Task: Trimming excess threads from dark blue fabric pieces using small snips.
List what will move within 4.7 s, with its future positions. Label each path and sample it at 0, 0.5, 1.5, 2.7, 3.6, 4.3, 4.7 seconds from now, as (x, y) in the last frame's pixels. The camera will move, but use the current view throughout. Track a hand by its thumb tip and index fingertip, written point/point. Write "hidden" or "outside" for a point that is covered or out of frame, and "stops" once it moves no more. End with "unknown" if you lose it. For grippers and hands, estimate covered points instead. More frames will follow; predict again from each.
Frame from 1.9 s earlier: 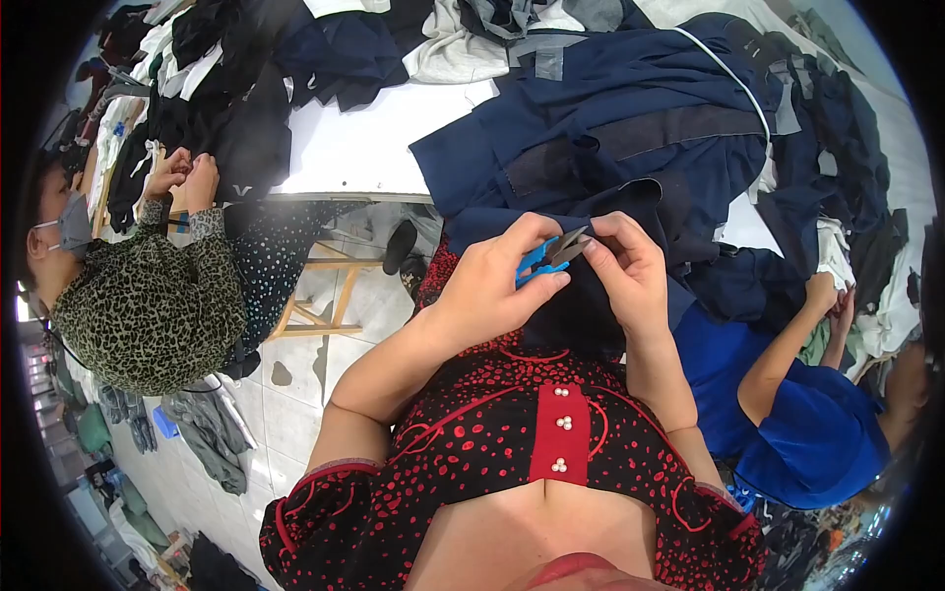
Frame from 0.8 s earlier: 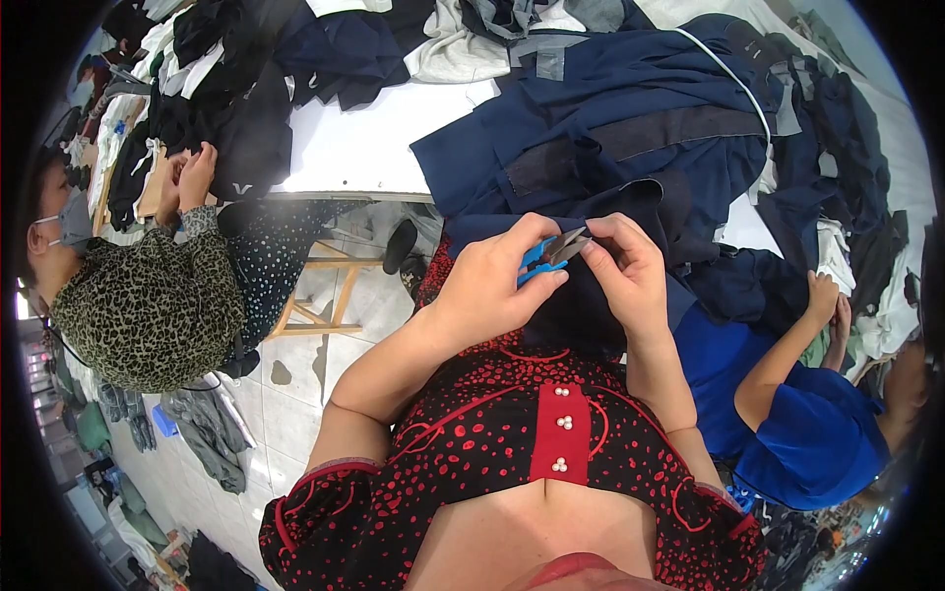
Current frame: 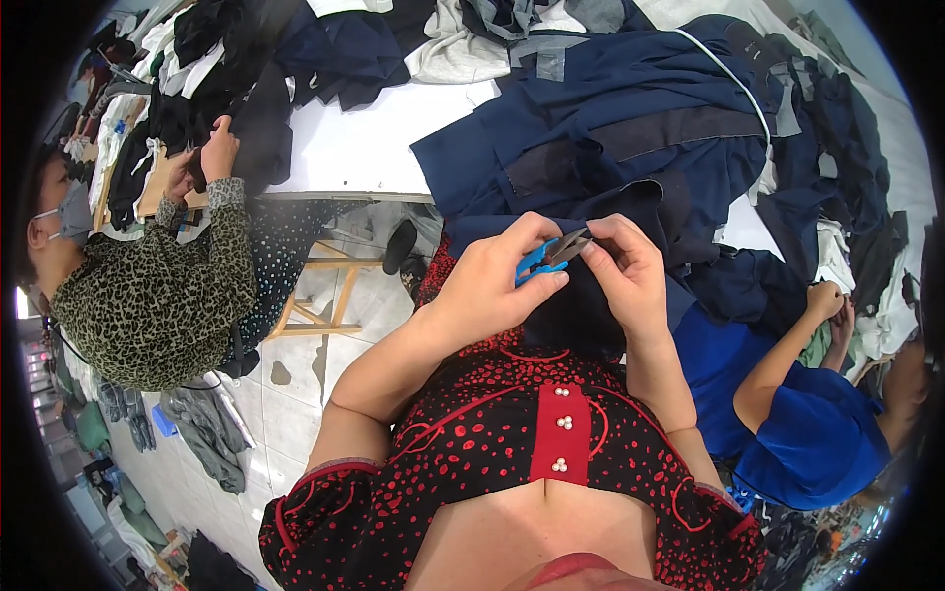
blue thread snips: (549, 257) (534, 254) (546, 252) (544, 226) (515, 228) (527, 234) (548, 267)
dark blue fabric piece: (573, 295) (570, 296) (589, 306) (592, 294) (566, 295) (567, 297) (582, 306)
left hand: (559, 279)/(554, 240) (550, 268)/(552, 238) (574, 278)/(588, 268) (580, 243)/(589, 231) (548, 243)/(544, 237) (533, 260)/(540, 214) (552, 290)/(561, 245)
right hand: (582, 248)/(583, 235) (586, 255)/(585, 244) (610, 288)/(605, 278) (618, 241)/(591, 247) (589, 276)/(589, 260) (591, 267)/(583, 249) (589, 267)/(584, 247)

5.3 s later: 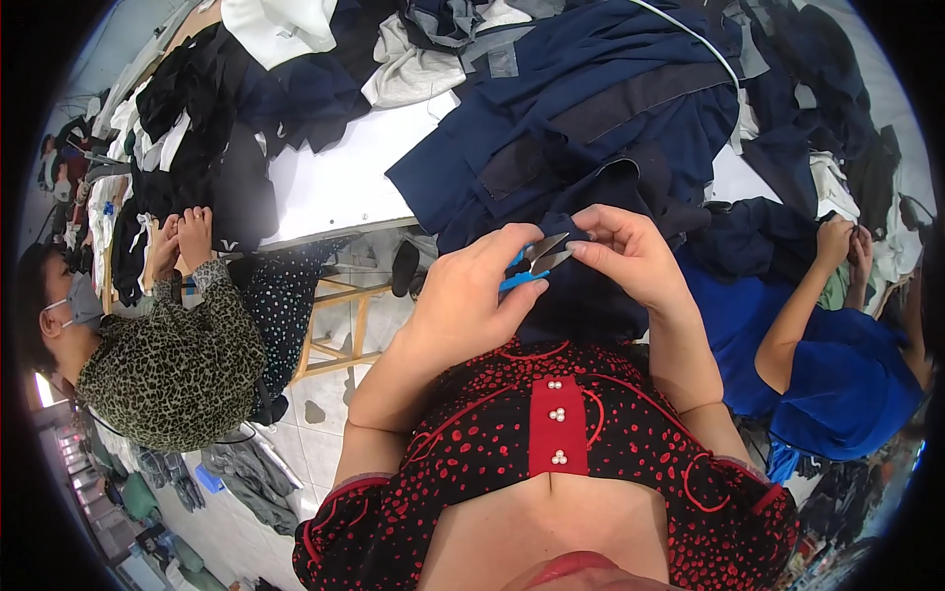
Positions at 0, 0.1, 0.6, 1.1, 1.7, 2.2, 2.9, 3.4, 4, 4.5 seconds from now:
left hand: (539, 286)/(535, 240) (538, 283)/(537, 237) (543, 276)/(540, 238) (542, 278)/(539, 231) (541, 268)/(538, 218) (540, 266)/(539, 219) (544, 281)/(544, 236) (546, 278)/(545, 232) (551, 283)/(551, 232) (547, 279)/(541, 224)
right hand: (574, 253)/(566, 236) (574, 253)/(566, 236) (570, 244)/(567, 233) (578, 234)/(577, 229) (578, 232)/(572, 221) (576, 239)/(570, 228) (577, 246)/(574, 236) (578, 246)/(575, 236) (582, 244)/(584, 236) (581, 238)/(586, 228)

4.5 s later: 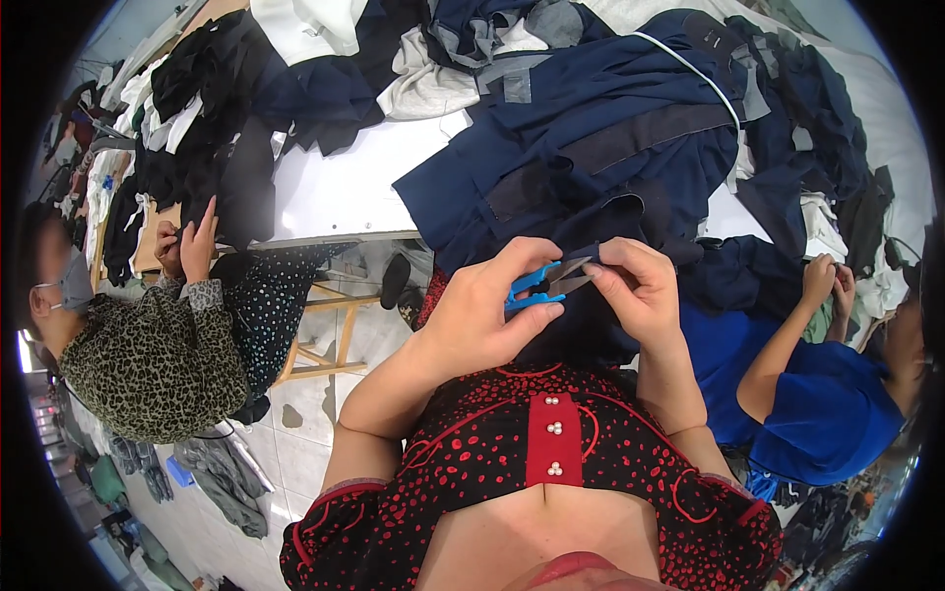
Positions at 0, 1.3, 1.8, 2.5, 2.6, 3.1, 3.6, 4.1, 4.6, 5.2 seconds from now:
blue thread snips: (543, 282) (548, 277) (550, 269) (555, 275) (554, 274) (535, 279) (546, 284) (518, 249) (507, 256) (507, 255)
dark blue fabric piece: (582, 318) (576, 313) (584, 310) (582, 312) (582, 312) (582, 300) (579, 304) (564, 300) stops
left hand: (555, 310)/(554, 257) (552, 285)/(560, 263) (561, 288)/(556, 247) (559, 287)/(565, 266) (559, 284)/(563, 264) (558, 278)/(553, 257) (560, 287)/(558, 245) (550, 261)/(547, 257) (548, 262)/(543, 257) (543, 256)/(539, 254)
right hand: (589, 272)/(594, 263) (590, 264)/(591, 256) (590, 258)/(591, 251) (591, 263)/(593, 255) (591, 262)/(593, 254) (591, 241)/(581, 223) (602, 262)/(575, 210) (596, 266)/(575, 212) (563, 286)/(574, 259) (579, 280)/(575, 271)

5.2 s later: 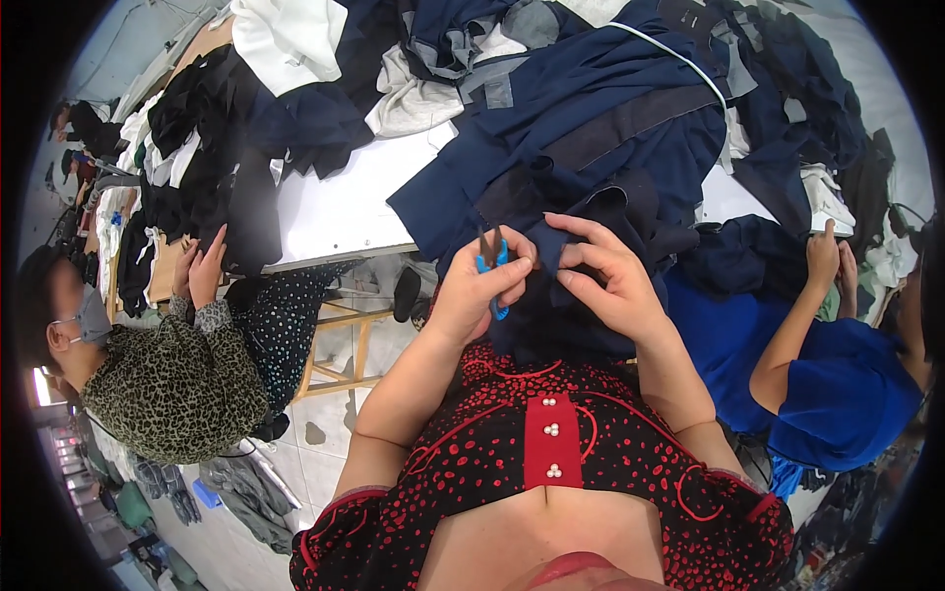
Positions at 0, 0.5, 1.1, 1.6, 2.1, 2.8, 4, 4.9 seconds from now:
blue thread snips: (493, 263) (494, 270) (491, 271) (442, 248) (473, 267) (537, 265) (511, 256) (481, 249)
dark blue fabric piece: (549, 307) (547, 310) (548, 315) (548, 298) (539, 325) (561, 310) (550, 318) (535, 311)
left hand: (528, 261)/(525, 258) (530, 279)/(526, 276) (527, 278)/(525, 275) (455, 256)/(468, 262) (506, 272)/(502, 269) (558, 281)/(554, 264) (532, 265)/(521, 234) (515, 265)/(503, 240)
right hand: (567, 280)/(563, 272) (566, 283)/(559, 283) (560, 294)/(561, 288) (612, 251)/(608, 258) (557, 322)/(558, 308) (574, 286)/(586, 284) (580, 291)/(591, 289) (562, 281)/(560, 279)

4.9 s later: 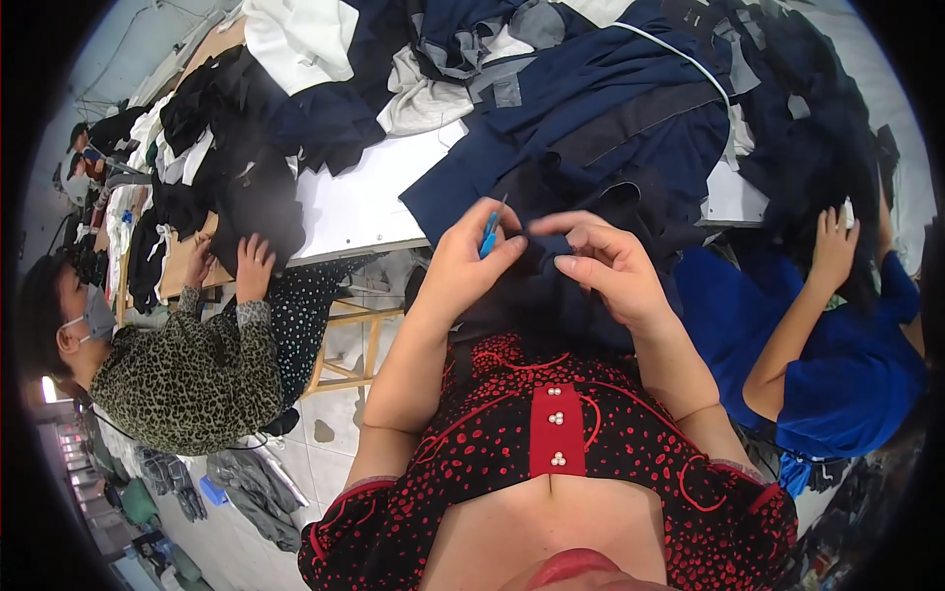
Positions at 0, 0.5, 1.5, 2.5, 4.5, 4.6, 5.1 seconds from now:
blue thread snips: (490, 235) (519, 245) (525, 246) (491, 241) (523, 279) (522, 273) (526, 272)
dark blue fabric piece: (540, 293) (560, 281) (565, 288) (554, 295) (573, 307) stops
left hand: (522, 250)/(511, 227) (535, 266)/(519, 219) (541, 267)/(524, 227) (530, 249)/(528, 239) (523, 298)/(523, 245) (529, 296)/(525, 249) (532, 295)/(529, 252)
right hand: (566, 261)/(564, 260) (560, 225)/(553, 216) (560, 231)/(556, 223) (584, 249)/(566, 234) (566, 255)/(561, 246) stops

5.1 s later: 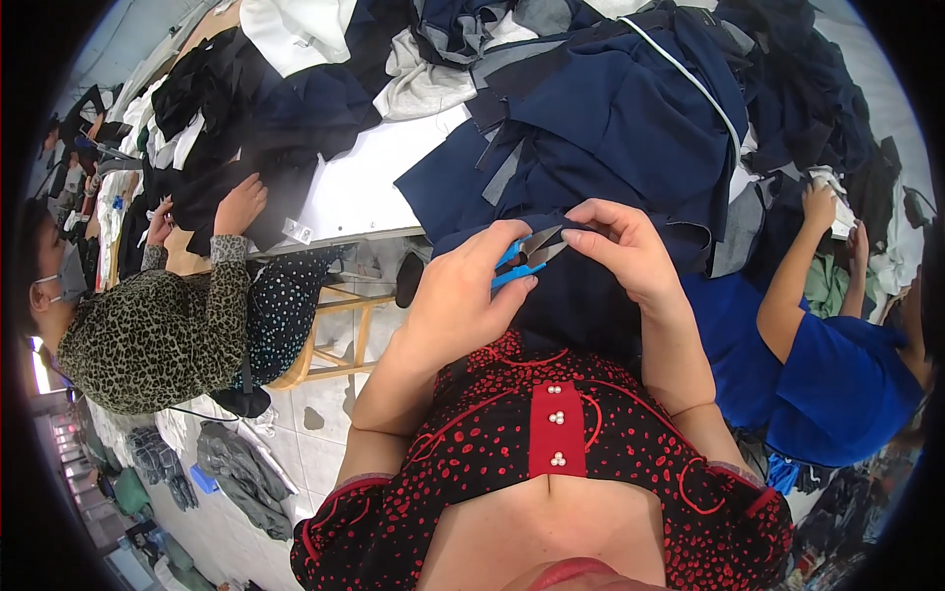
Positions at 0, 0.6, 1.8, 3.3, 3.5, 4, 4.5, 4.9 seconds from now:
blue thread snips: (521, 257) (528, 256) (490, 212) (467, 215) (464, 244) (496, 254) (472, 222) (518, 230)
dark blue fabric piece: (569, 295) (570, 294) (536, 285) (517, 280) (521, 281) (525, 288) (518, 267) (562, 271)
left hand: (527, 281)/(524, 235) (538, 281)/(536, 238) (523, 218)/(515, 217) (496, 220)/(484, 202) (480, 261)/(470, 229) (510, 264)/(517, 242) (478, 242)/(491, 218) (542, 244)/(553, 226)
right hand: (567, 239)/(561, 228) (573, 243)/(565, 231) (555, 253)/(554, 246) (547, 268)/(518, 242) (557, 264)/(529, 222) (553, 265)/(526, 224) (561, 253)/(532, 201) (569, 225)/(544, 166)

